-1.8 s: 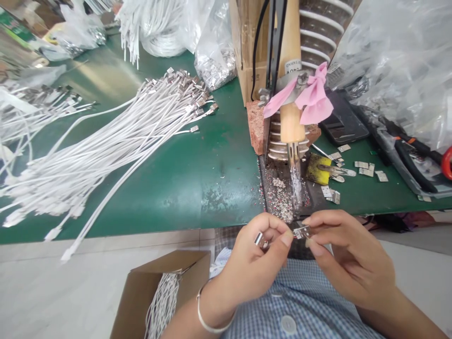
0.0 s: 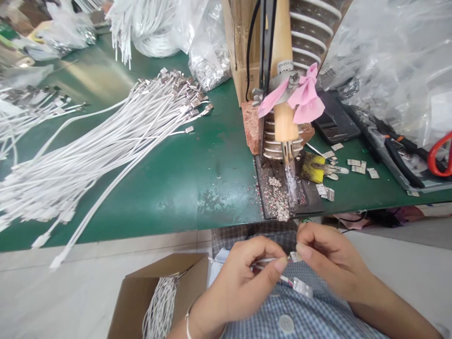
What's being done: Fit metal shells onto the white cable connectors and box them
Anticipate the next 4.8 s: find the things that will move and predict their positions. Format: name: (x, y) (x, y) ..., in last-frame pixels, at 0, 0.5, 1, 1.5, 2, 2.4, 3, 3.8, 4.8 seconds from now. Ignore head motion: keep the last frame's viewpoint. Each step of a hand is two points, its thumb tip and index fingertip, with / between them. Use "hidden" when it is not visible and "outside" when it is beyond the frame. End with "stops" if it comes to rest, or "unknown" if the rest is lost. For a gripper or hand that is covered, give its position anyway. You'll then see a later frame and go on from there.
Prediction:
pair of white USB cables: (268, 263) (264, 246) (265, 244) (273, 240) (273, 228) (272, 227) (272, 229) stops
left hand: (283, 260)/(285, 269) (280, 241)/(285, 245) (281, 239)/(289, 243) (278, 232)/(287, 235) (281, 222)/(289, 225) (283, 223)/(291, 226) (282, 223)/(289, 228) (282, 227)/(290, 231) (285, 227)/(295, 228)
right hand: (299, 243)/(306, 261) (307, 244)/(306, 247) (311, 242)/(309, 246) (309, 237)/(304, 242) (308, 227)/(310, 232) (307, 226)/(309, 232) (306, 228)/(306, 232) (307, 229)/(307, 235) (306, 226)/(307, 230)

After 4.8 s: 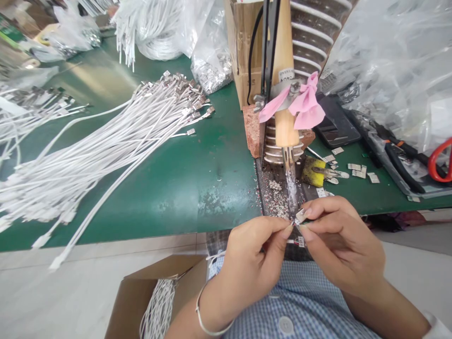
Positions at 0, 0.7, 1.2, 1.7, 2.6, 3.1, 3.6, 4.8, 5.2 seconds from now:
pair of white USB cables: (272, 236) (272, 236) (272, 235) (272, 236) (274, 248) (274, 249) (272, 245) (271, 234) (270, 233)
left hand: (285, 232)/(295, 232) (286, 230)/(295, 233) (286, 230)/(294, 234) (285, 231)/(291, 235) (286, 245)/(294, 250) (286, 245)/(294, 253) (282, 241)/(289, 246) (283, 229)/(291, 231) (283, 230)/(291, 230)
right hand: (306, 231)/(307, 235) (305, 229)/(307, 234) (306, 229)/(307, 235) (306, 231)/(308, 240) (307, 241)/(312, 252) (309, 245)/(312, 255) (307, 242)/(314, 251) (303, 230)/(306, 237) (304, 228)/(307, 238)

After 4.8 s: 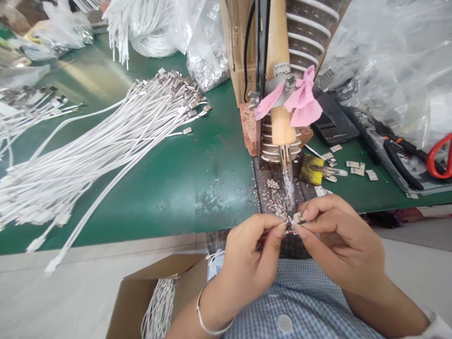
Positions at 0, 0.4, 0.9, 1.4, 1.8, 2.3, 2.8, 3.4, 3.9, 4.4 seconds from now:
pair of white USB cables: (268, 234) (267, 233) (268, 232) (268, 233) (269, 236) (269, 237) (272, 246) (272, 247) (281, 266) (267, 264)
left hand: (281, 229)/(288, 231) (281, 229)/(289, 230) (281, 228)/(289, 229) (281, 229)/(288, 231) (280, 233)/(287, 238) (280, 234)/(287, 237) (276, 246)/(293, 244) (279, 249)/(292, 247) (283, 258)/(283, 271) (283, 255)/(283, 263)
right hand: (301, 229)/(304, 237) (302, 228)/(305, 238) (302, 228)/(306, 238) (302, 231)/(307, 240) (304, 232)/(307, 245) (305, 236)/(307, 248) (306, 242)/(314, 254) (316, 236)/(318, 245) outside unknown

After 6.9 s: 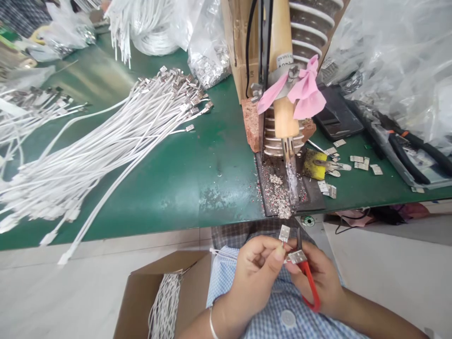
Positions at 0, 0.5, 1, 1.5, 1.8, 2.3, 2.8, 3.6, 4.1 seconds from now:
pair of white USB cables: (268, 257) (271, 261) (279, 262) (271, 261) (269, 258) (267, 258) (266, 257) (264, 237) (266, 226)
red-handled scissors: (304, 271) (366, 211) (437, 141) stops
left hand: (284, 254)/(290, 256) (288, 260)/(290, 260) (294, 264)/(293, 267) (294, 258)/(297, 273) (290, 256)/(295, 267) (284, 256)/(289, 270) (284, 254)/(289, 269) (290, 234)/(288, 243) (292, 222)/(288, 230)

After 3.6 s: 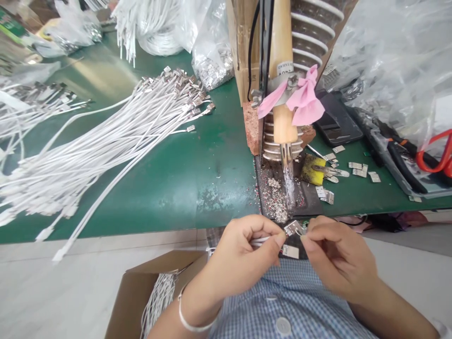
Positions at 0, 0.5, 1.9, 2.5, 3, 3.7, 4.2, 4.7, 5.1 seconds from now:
pair of white USB cables: (260, 241) (262, 230) (263, 225) (262, 227) (263, 237) (266, 239) (267, 233) stops
left hand: (286, 239)/(283, 248) (288, 227)/(284, 235) (287, 227)/(285, 231) (282, 230)/(283, 236) (288, 232)/(285, 243) (281, 235)/(288, 244) (283, 230)/(291, 235) stops
right hand: (307, 241)/(307, 245) (306, 234)/(304, 240) (305, 227)/(305, 234) (301, 230)/(302, 238) (305, 239)/(304, 246) (304, 235)/(307, 244) (300, 228)/(303, 234) (302, 228)/(304, 234) (304, 231)/(304, 236)

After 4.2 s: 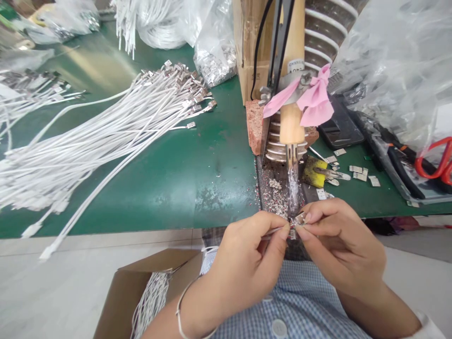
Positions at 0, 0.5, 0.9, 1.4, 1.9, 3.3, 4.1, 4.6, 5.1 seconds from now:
pair of white USB cables: (268, 234) (269, 235) (270, 235) (270, 242) (185, 278) hidden hidden hidden hidden
pair of white USB cables: (118, 169) (118, 169) (118, 169) (118, 169) (118, 169) (101, 179) (196, 281) (241, 291) (257, 281)
left hand: (285, 232)/(292, 237) (285, 232)/(293, 237) (287, 233)/(293, 238) (283, 238)/(291, 246) (200, 271)/(209, 278) (93, 204)/(85, 214) unknown
right hand: (302, 231)/(305, 237) (304, 230)/(306, 236) (306, 233)/(306, 239) (303, 239)/(303, 249) (297, 271)/(300, 281) unknown

